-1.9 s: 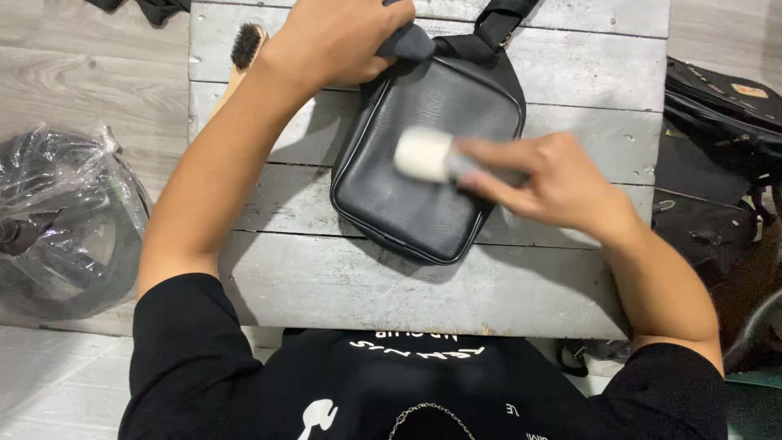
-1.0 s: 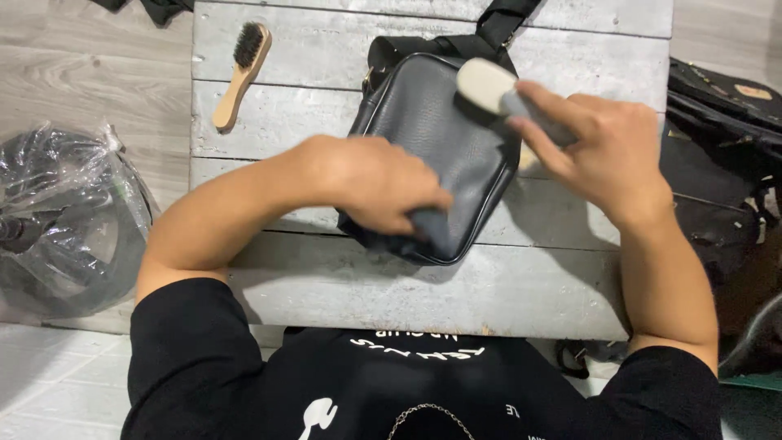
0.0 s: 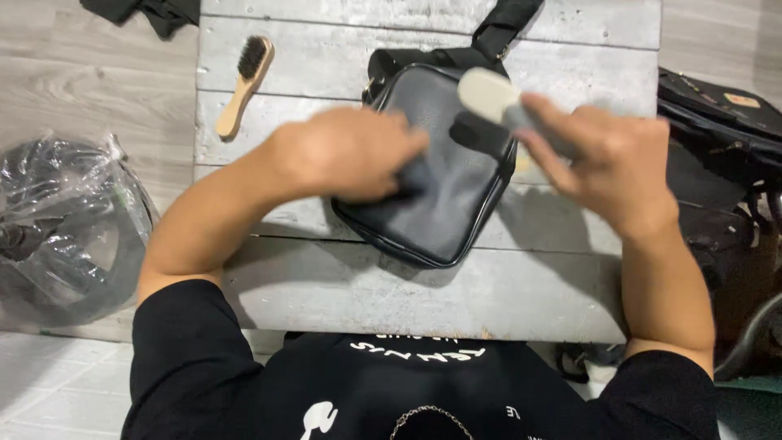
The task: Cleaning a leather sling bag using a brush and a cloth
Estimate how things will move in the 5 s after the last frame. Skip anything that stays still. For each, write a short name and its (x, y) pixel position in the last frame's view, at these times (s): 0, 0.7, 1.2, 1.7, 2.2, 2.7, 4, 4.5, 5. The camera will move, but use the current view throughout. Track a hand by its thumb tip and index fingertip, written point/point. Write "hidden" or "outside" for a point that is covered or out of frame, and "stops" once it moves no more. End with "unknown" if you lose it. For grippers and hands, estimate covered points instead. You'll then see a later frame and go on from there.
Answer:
white brush with gray handle: (516, 115) (504, 111) (460, 159) (542, 56) (526, 71) (466, 177) (470, 153) (477, 131) (480, 127)
dark blue-gray cloth: (408, 178) (396, 97) (393, 90) (426, 163) (431, 194) (398, 63) (397, 68) (406, 62) (414, 37)
left hand: (396, 187)/(405, 157) (374, 102)/(382, 75) (393, 110)/(378, 72) (401, 168)/(432, 136) (406, 196)/(433, 178) (375, 84)/(382, 44) (411, 121)/(384, 49) (406, 115)/(393, 46) (411, 76)/(398, 23)
right hand: (515, 134)/(524, 98) (506, 127)/(511, 97) (474, 177)/(461, 148) (540, 76)/(556, 37) (524, 86)/(537, 50) (482, 190)/(465, 162) (486, 169)/(470, 143) (485, 146)/(480, 117) (490, 141)/(483, 117)

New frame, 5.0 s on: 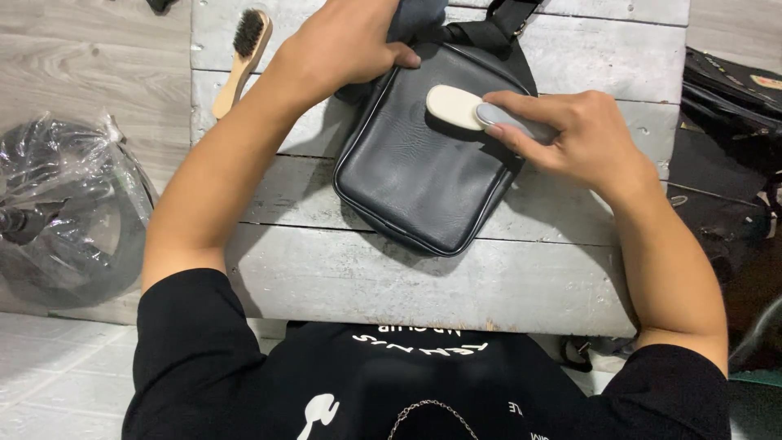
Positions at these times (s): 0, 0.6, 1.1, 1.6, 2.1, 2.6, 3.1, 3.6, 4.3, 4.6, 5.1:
white brush with gray handle: (485, 114) (483, 123) (475, 147) (472, 149) (515, 102) (520, 83) (478, 129) (472, 139) (477, 132) (509, 76) (496, 78)
dark blue-gray cloth: (415, 18) (419, 24) (406, 78) (407, 74) (422, 138) (426, 166) (376, 57) (377, 49) (377, 39) (432, 143) (444, 135)
left hand: (413, 61)/(399, 3) (411, 65)/(404, 5) (411, 101)/(416, 53) (404, 99)/(413, 55) (406, 147)/(434, 96) (400, 168)/(431, 133) (401, 78)/(372, 37) (400, 83)/(380, 33) (403, 62)/(385, 14) (412, 162)/(442, 116) (409, 155)/(440, 127)
right hand: (495, 129)/(488, 104) (490, 140)/(488, 108) (485, 161)/(472, 127) (486, 162)/(473, 130) (515, 115)/(516, 81) (522, 99)/(525, 65) (479, 145)/(478, 114) (483, 152)/(470, 120) (489, 145)/(478, 113) (512, 90)/(513, 57) (499, 98)/(497, 60)

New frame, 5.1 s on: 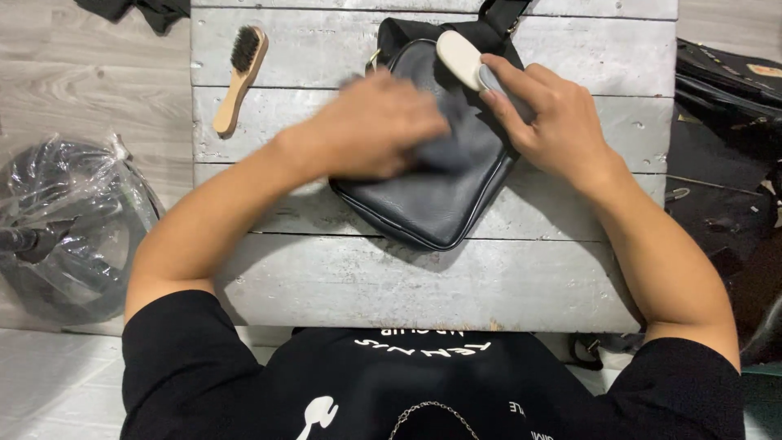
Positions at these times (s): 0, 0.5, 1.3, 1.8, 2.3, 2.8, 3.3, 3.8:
white brush with gray handle: (486, 77) (506, 96) (501, 95) (489, 84) (483, 118) (500, 92) (518, 65) (494, 95)
dark blue-gray cloth: (437, 134) (382, 53) (382, 56) (449, 131) (374, 34) (375, 34) (377, 39) (426, 61)
left hand: (404, 156)/(434, 127) (383, 77)/(386, 38) (383, 79)/(385, 38) (422, 159)/(459, 128) (380, 64)/(377, 20) (381, 54)/(375, 17) (383, 57)/(378, 20) (418, 95)/(428, 52)
right hand: (490, 97)/(487, 59) (507, 125)/(501, 89) (503, 115)/(518, 107) (487, 102)/(503, 103) (496, 129)/(497, 103) (504, 113)/(512, 93) (516, 83)/(546, 82) (497, 106)/(520, 122)

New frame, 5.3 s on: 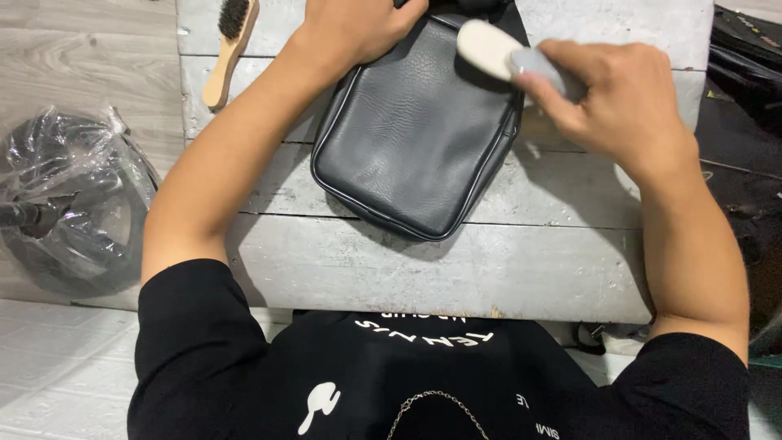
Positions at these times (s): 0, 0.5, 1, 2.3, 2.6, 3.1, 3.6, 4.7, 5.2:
white brush with gray handle: (519, 62) (498, 111) (542, 38) (512, 73) (524, 54) (520, 51) (519, 51) (473, 166) (542, 34)
dark blue-gray cloth: hidden hidden outside (386, 6) (385, 7) (413, 42) (407, 57) (394, 44) (460, 180)
black leather sling bag: (418, 128) (418, 128) (418, 128) (423, 139) (434, 143) stops
right hand: (523, 77)/(536, 57) (507, 125)/(514, 106) (547, 57)/(574, 53) (514, 91)/(540, 79) (524, 67)/(560, 61) (521, 68)/(552, 65) (520, 69)/(554, 64) (484, 185)/(485, 172) (546, 54)/(555, 85)

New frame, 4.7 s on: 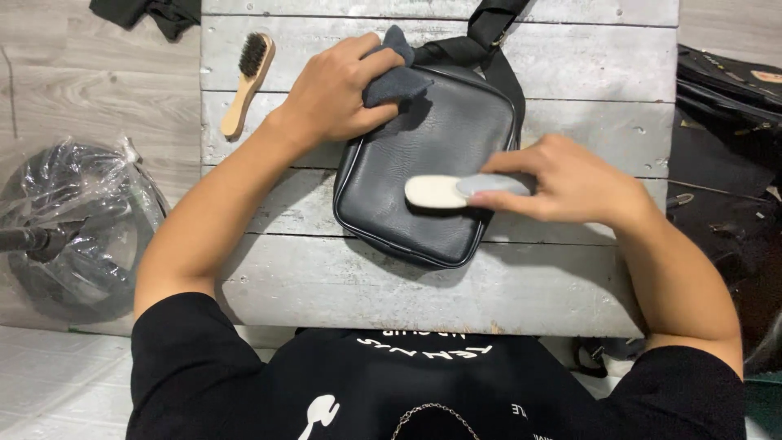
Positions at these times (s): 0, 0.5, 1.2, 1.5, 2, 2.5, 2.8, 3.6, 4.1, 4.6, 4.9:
white brush with gray handle: (467, 188) (523, 74) (478, 137) (460, 184) (488, 98) (475, 131) (486, 114) (515, 82) (476, 112) (477, 130) (545, 145)
dark blue-gray cloth: (393, 83) (455, 202) (392, 66) (395, 63) (422, 169) (392, 76) (397, 76) (440, 159) (388, 60) (414, 107) (417, 193)
left hand: (396, 106)/(397, 66) (438, 214)/(454, 177) (396, 86)/(393, 53) (395, 84)/(392, 52) (417, 196)/(428, 169) (391, 95)/(396, 66) (398, 98)/(401, 70) (432, 185)/(448, 149) (388, 76)/(386, 49) (409, 140)/(409, 104) (407, 221)/(408, 186)
right hand: (477, 205)/(478, 194) (527, 91)/(537, 117) (475, 155)/(511, 146) (473, 203)/(473, 172) (495, 112)/(521, 104) (476, 148)/(507, 137) (481, 133)/(520, 137) (517, 96)/(550, 97) (471, 128)/(515, 133) (486, 141)/(513, 130) (551, 148)/(557, 157)

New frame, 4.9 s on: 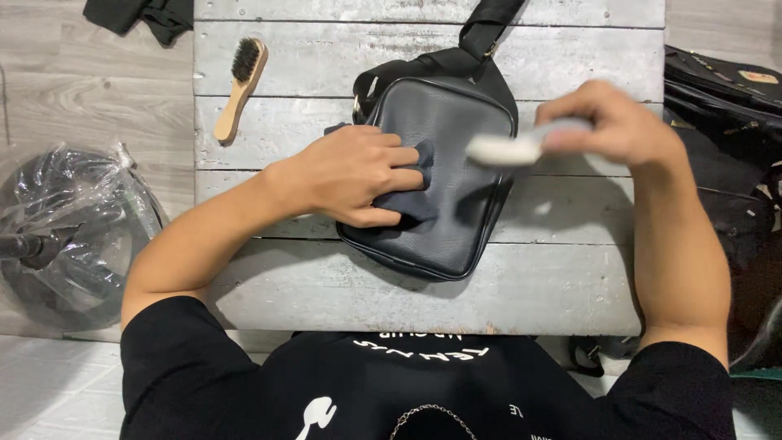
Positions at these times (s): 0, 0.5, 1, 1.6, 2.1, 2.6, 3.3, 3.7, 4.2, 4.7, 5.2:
white brush with gray handle: (535, 143) (480, 92) (453, 143) (522, 39) (520, 43) (485, 99) (451, 156) (465, 138) (460, 163) (465, 151) (460, 191)
dark blue-gray cloth: (409, 193) (414, 212) (363, 72) (361, 40) (406, 160) (354, 90) (381, 72) (378, 72) (380, 104) stops
black leather sling bag: (426, 177) (426, 177) (413, 173) (410, 169) (411, 176) (409, 182) (425, 144) (425, 145) (428, 187) stops
left hand: (399, 221)/(400, 185) (410, 239)/(417, 198) (367, 79)/(345, 65) (376, 52)/(352, 31) (413, 190)/(412, 164) (389, 118)/(335, 81) (401, 94)/(379, 57) (393, 97)/(380, 61) (392, 136)/(391, 105) stops
right hand: (541, 145)/(547, 154) (488, 103)/(515, 113) (456, 163)/(488, 153) (528, 54)/(551, 65) (526, 57)/(549, 68) (475, 130)/(503, 125) (461, 181)/(488, 159) (475, 150)/(506, 144) (471, 189)/(499, 173) (472, 169)/(511, 151) (476, 209)/(494, 196)

